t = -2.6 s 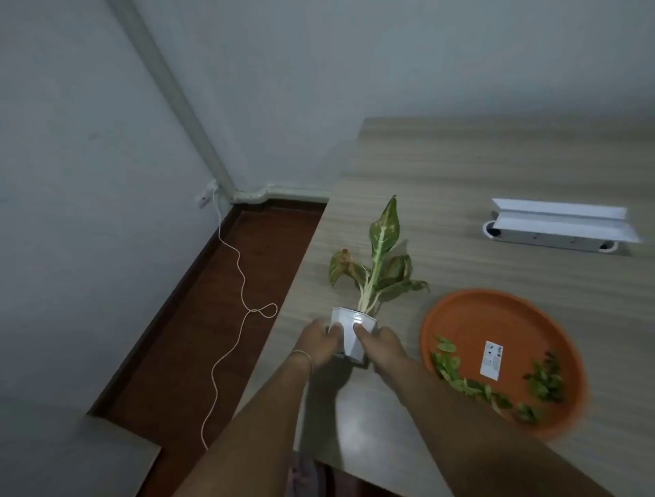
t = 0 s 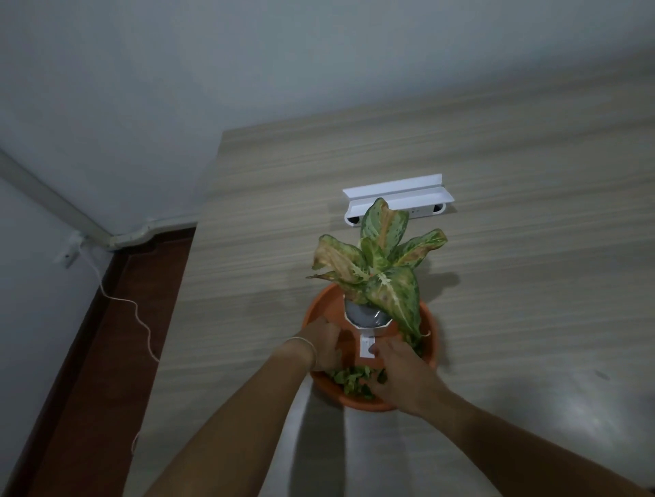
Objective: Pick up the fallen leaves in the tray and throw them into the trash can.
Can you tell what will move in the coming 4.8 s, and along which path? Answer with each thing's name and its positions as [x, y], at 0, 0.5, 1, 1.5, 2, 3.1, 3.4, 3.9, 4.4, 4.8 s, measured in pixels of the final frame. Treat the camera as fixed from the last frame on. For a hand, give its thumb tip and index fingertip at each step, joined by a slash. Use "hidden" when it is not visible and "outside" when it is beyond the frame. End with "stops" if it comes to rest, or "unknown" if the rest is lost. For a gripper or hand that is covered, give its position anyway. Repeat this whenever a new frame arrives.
bunch of green fallen leaves: [346, 378] [341, 376] [342, 369] [342, 362] [342, 354] [208, 381] outside outside outside outside
bunch of green fallen leaves: [363, 382] hidden hidden hidden [356, 379] [267, 357] [127, 471] outside outside outside
left hand: [347, 365]/[340, 348] [342, 374]/[334, 350] [336, 357]/[336, 342] [341, 359]/[341, 354] [327, 349]/[336, 354] [205, 388]/[203, 385] outside outside outside outside
right hand: [368, 382]/[367, 347] [342, 384]/[345, 360] [340, 384]/[344, 361] [342, 368]/[351, 356] [360, 360]/[358, 367] [267, 343]/[262, 356] [114, 456]/[113, 459] outside outside outside

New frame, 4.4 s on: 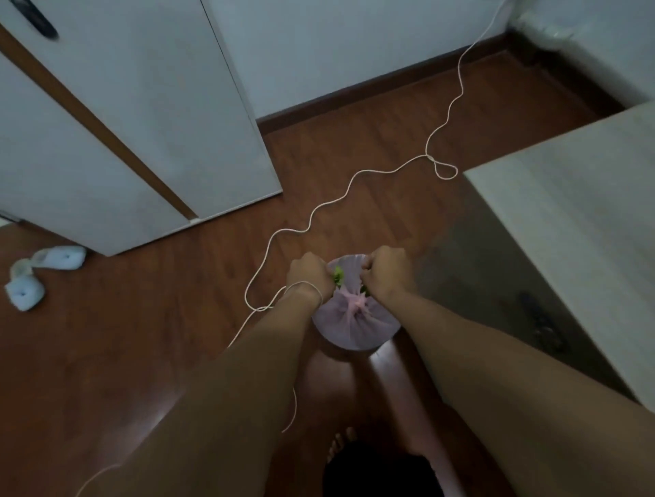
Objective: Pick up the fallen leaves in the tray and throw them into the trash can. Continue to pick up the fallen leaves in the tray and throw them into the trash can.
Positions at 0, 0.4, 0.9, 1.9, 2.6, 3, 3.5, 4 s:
bunch of green fallen leaves: [338, 275] [341, 281] [349, 291] hidden hidden hidden hidden hidden
bunch of green fallen leaves: [364, 291] [360, 299] [362, 309] stops
left hand: [330, 279]/[329, 280] [341, 289]/[329, 289] [352, 283]/[343, 294] outside/[409, 2] unknown
right hand: [368, 270]/[368, 276] [368, 283]/[370, 294] [371, 275]/[370, 289] outside unknown

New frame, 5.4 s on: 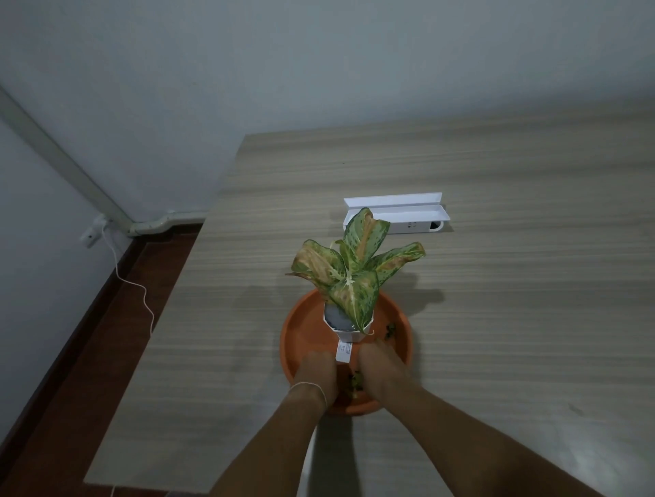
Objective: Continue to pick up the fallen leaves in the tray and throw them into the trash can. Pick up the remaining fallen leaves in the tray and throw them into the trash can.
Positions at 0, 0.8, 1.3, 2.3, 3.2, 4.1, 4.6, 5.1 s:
bunch of green fallen leaves: [355, 383] [323, 353] [214, 359] outside outside stops
left hand: [331, 365]/[330, 366] [291, 351]/[293, 350] [98, 403]/[103, 398] outside outside outside [220, 375]/[226, 356] [345, 390]/[348, 383]
right hand: [363, 362]/[359, 362] [335, 349]/[332, 342] [188, 369]/[193, 363] outside outside outside [275, 342]/[270, 343] [373, 329]/[366, 302]

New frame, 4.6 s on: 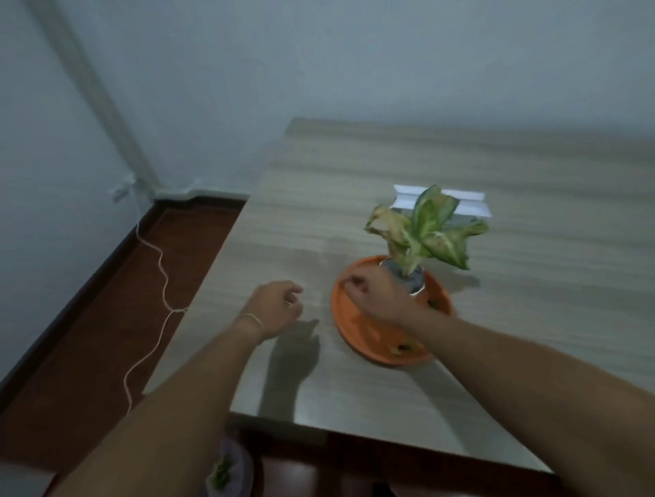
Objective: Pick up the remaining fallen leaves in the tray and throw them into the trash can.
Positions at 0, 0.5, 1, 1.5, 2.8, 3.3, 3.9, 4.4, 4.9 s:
small dark leaf scraps: [434, 304] hidden hidden hidden hidden [449, 291] [277, 342] hidden hidden
left hand: [296, 306]/[299, 293] [398, 341]/[397, 338] [413, 343]/[417, 340] [416, 334]/[408, 339] [386, 327]/[383, 328] [361, 300]/[357, 305] [146, 354]/[153, 356] outside outside/[6, 474]
right hand: [349, 285]/[342, 287] [429, 291]/[422, 269] [426, 318]/[416, 299] [426, 321]/[417, 310] unknown

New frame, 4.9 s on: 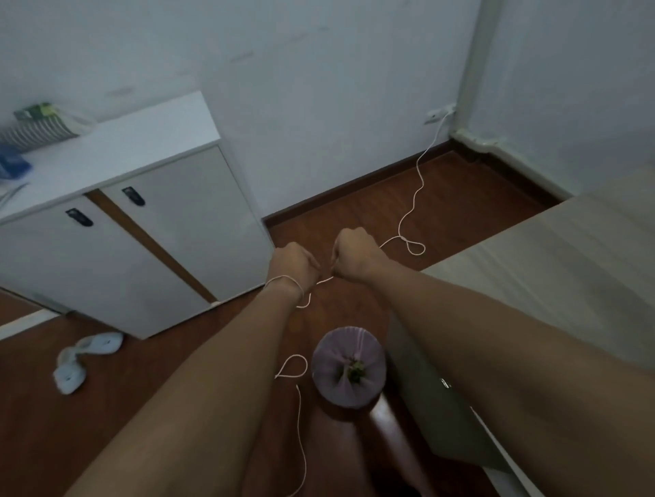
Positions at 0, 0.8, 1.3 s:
left hand: [316, 272]/[321, 270] [322, 334]/[325, 333] [325, 347]/[330, 345]
right hand: [334, 269]/[335, 261] [341, 331]/[339, 334] [349, 340]/[344, 336]

